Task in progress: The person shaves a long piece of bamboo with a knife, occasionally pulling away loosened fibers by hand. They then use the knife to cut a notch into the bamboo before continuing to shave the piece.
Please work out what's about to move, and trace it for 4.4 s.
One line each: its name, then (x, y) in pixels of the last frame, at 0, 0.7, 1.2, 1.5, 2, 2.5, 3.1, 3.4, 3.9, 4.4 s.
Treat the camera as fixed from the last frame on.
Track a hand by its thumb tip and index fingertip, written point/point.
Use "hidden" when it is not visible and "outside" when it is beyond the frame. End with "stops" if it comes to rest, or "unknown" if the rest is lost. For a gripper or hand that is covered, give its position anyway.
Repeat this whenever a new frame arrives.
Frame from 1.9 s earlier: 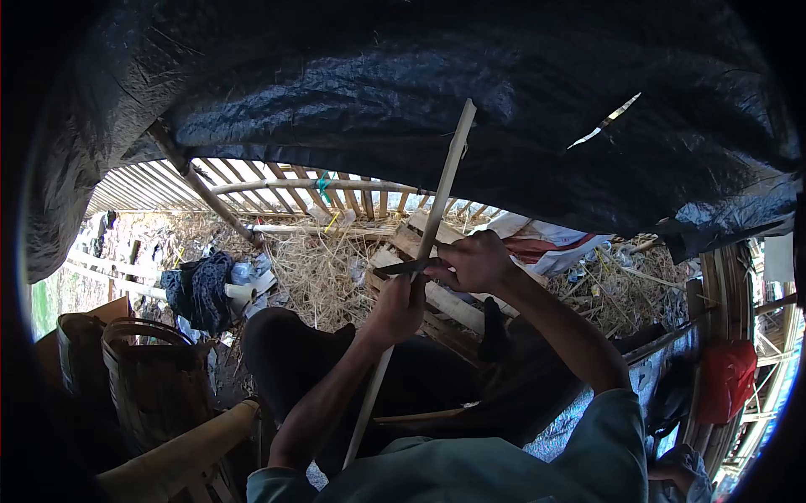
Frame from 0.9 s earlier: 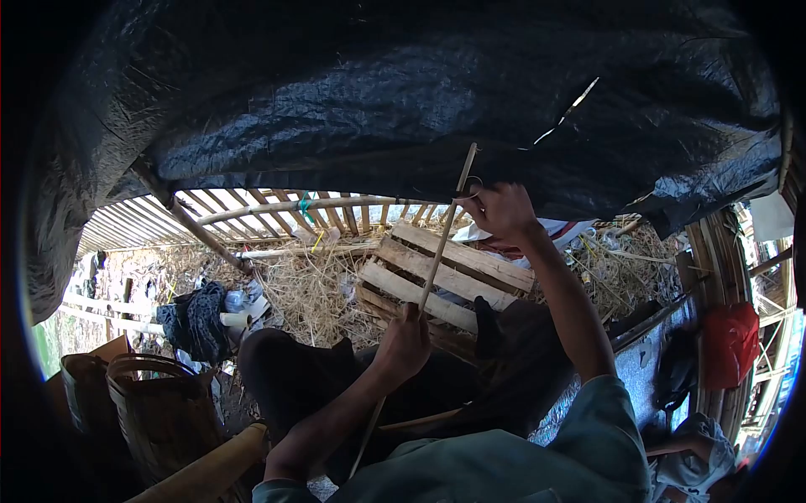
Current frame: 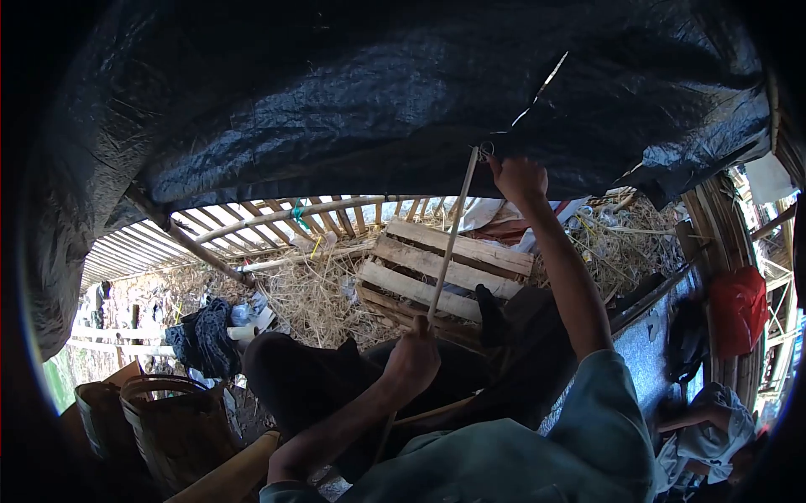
long pale bamboo strip: (432, 309) (412, 298) (378, 291) (374, 290) (376, 284) (380, 288) (370, 290) (381, 288) (385, 284) (407, 294)
knife with pink handle: (495, 157) (503, 151) (419, 238) (402, 255) (394, 260) (409, 203) (389, 273) (401, 262) (418, 203) (469, 141)
left hand: (435, 331)/(426, 327) (418, 312)/(416, 317) (382, 284)/(391, 306) (384, 287)/(381, 298) (383, 281)/(382, 290) (389, 287)/(384, 298) (375, 284)/(378, 298) (394, 291)/(389, 302) (397, 289)/(394, 304) (418, 304)/(408, 315)
right hand: (489, 159)/(507, 170) (506, 154)/(518, 173) (420, 246)/(433, 237) (405, 264)/(426, 255) (397, 267)/(416, 260) (400, 219)/(421, 217) (390, 281)/(414, 267) (401, 251)/(425, 249) (410, 212)/(430, 210) (470, 147)/(486, 159)

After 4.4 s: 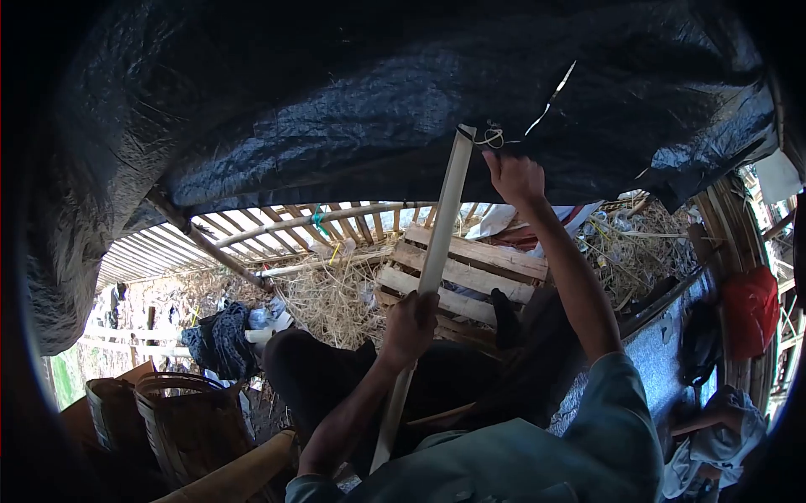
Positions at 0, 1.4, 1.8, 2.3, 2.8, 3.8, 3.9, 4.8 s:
long pale bamboo strip: (427, 292) (413, 292) (408, 297) (404, 296) (415, 300) (396, 293) (393, 291) (407, 281)
knife with pink handle: (484, 147) (502, 144) (435, 197) (422, 234) (449, 177) (437, 221) (432, 234) (438, 218)
left hand: (437, 301)/(427, 313) (420, 302)/(414, 310) (417, 302)/(411, 311) (413, 300)/(405, 310) (424, 311)/(414, 317) (406, 297)/(401, 310) (404, 296)/(400, 307) (422, 312)/(415, 290)
right hand: (485, 153)/(500, 165) (502, 145)/(513, 170) (441, 203)/(455, 212) (422, 242)/(437, 235) (450, 181)/(469, 187) (442, 229)/(454, 220) (437, 242)/(450, 233) (419, 233)/(433, 246)

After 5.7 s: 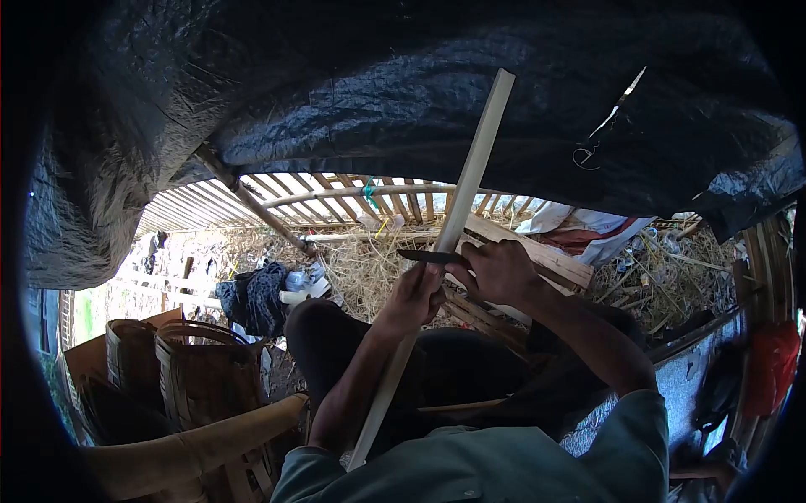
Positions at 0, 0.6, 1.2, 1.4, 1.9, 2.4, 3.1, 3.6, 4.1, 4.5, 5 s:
long pale bamboo strip: (441, 258) (427, 256) (436, 262) (432, 257) (433, 260) (429, 258) (440, 269) (467, 275) (465, 275) (459, 273) (484, 280)
knife with pink handle: (451, 259) (439, 248) (512, 163) (494, 185) (445, 257) (440, 257) (461, 207) (523, 139) (536, 136) (487, 218) (564, 126)
left hand: (437, 266)/(442, 275) (430, 262)/(432, 265) (437, 270)/(444, 282) (432, 266)/(439, 277) (432, 266)/(443, 269) (431, 262)/(434, 260) (442, 274)/(442, 278) (462, 293)/(460, 296) (460, 288)/(461, 291) (455, 287)/(451, 291) (473, 322)/(475, 323)
right hand: (452, 268)/(472, 261) (432, 258)/(457, 245) (515, 169)/(531, 187) (496, 191)/(510, 199) (447, 263)/(464, 255) (434, 263)/(456, 252) (461, 214)/(480, 211) (519, 145)/(538, 160) (535, 139)/(550, 151) (487, 220)/(503, 209) (567, 132)/(580, 152)

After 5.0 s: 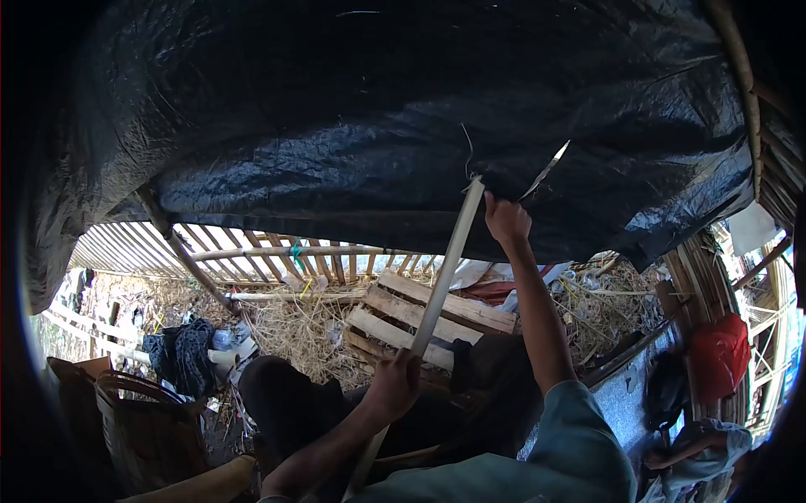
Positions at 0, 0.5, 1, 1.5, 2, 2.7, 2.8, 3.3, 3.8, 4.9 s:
long pale bamboo strip: (424, 334) (394, 335) (410, 345) (405, 346) (421, 342) (403, 336) (403, 338) (408, 331) (407, 330) (335, 290)
knife with pink handle: (489, 192) (495, 194) (471, 201) (471, 200) (523, 197) (456, 241) (461, 242) (444, 263) (479, 203) (410, 258)
left hand: (419, 372)/(420, 372) (389, 363)/(385, 368) (405, 372)/(401, 373) (403, 364)/(399, 365) (407, 370)/(404, 370) (395, 368)/(393, 371) (396, 372)/(398, 372) (402, 369)/(396, 373) (395, 379)/(391, 380) (341, 286)/(341, 302)
right hand: (491, 197)/(502, 214) (493, 197)/(499, 218) (468, 204)/(480, 216) (470, 206)/(485, 216) (523, 189)/(525, 209) (447, 248)/(468, 239) (455, 250)/(474, 240) (440, 273)/(457, 257) (479, 209)/(495, 222) (414, 265)/(427, 263)

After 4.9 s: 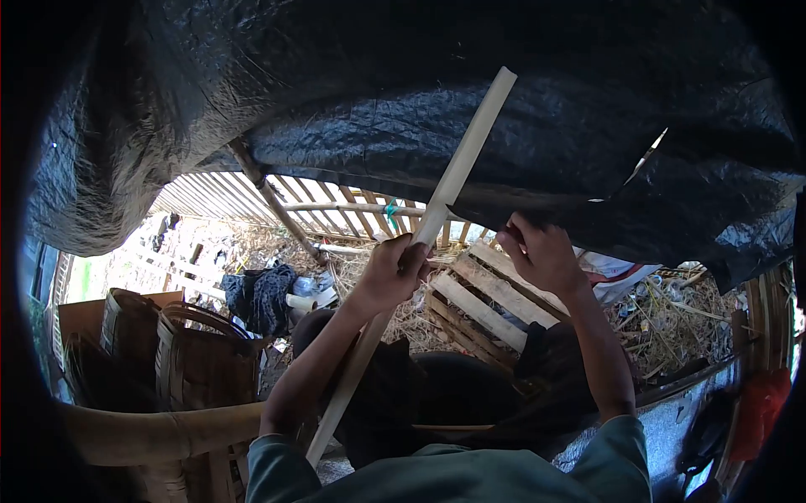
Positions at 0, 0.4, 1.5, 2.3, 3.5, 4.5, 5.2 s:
long pale bamboo strip: (418, 249) (431, 240) (478, 246) (458, 240) (455, 243) (451, 266) (452, 248)
knife with pink handle: (499, 228) (469, 246) (502, 211) (472, 252) (507, 201) (522, 172) (455, 261)
left hand: (425, 246)/(422, 262) (433, 248)/(435, 257) (470, 263)/(471, 272) (453, 266)/(460, 267) (454, 265)/(456, 272) (457, 279)/(450, 293) (451, 271)/(452, 278)
right hand: (502, 236)/(515, 236) (467, 255)/(484, 249) (502, 213)/(507, 237) (467, 259)/(489, 256) (508, 205)/(521, 215) (519, 184)/(535, 198) (452, 265)/(476, 264)

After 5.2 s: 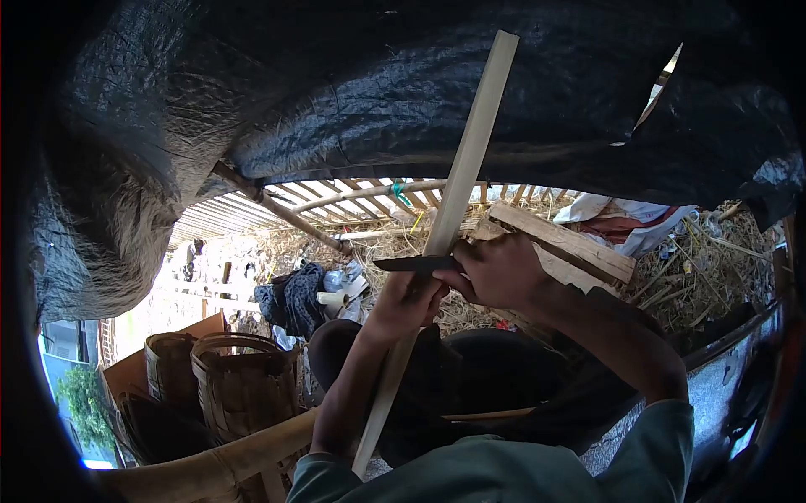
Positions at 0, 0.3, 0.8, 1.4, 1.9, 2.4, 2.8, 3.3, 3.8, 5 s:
long pale bamboo strip: (438, 248) (440, 250) (432, 257) (432, 255) (419, 251) (428, 255) (479, 276) (460, 259) (485, 269) (421, 264)
knife with pink handle: (443, 264) (444, 265) (443, 257) (450, 250) (543, 144) (454, 260) (581, 95) (591, 118) (549, 162) (449, 258)
left hand: (441, 276)/(445, 283) (441, 282)/(450, 276) (437, 269)/(449, 267) (441, 260)/(443, 275) (421, 272)/(424, 288) (434, 277)/(435, 291) (475, 315)/(465, 335) (457, 296)/(455, 313) (475, 313)/(469, 321) (429, 282)/(430, 288)
right hand: (438, 273)/(472, 261) (436, 277)/(472, 259) (436, 269)/(475, 257) (448, 248)/(485, 238) (545, 151)/(567, 171) (455, 272)/(482, 249) (582, 99)/(596, 125) (592, 124)/(603, 142) (537, 168)/(550, 161) (448, 270)/(469, 259)

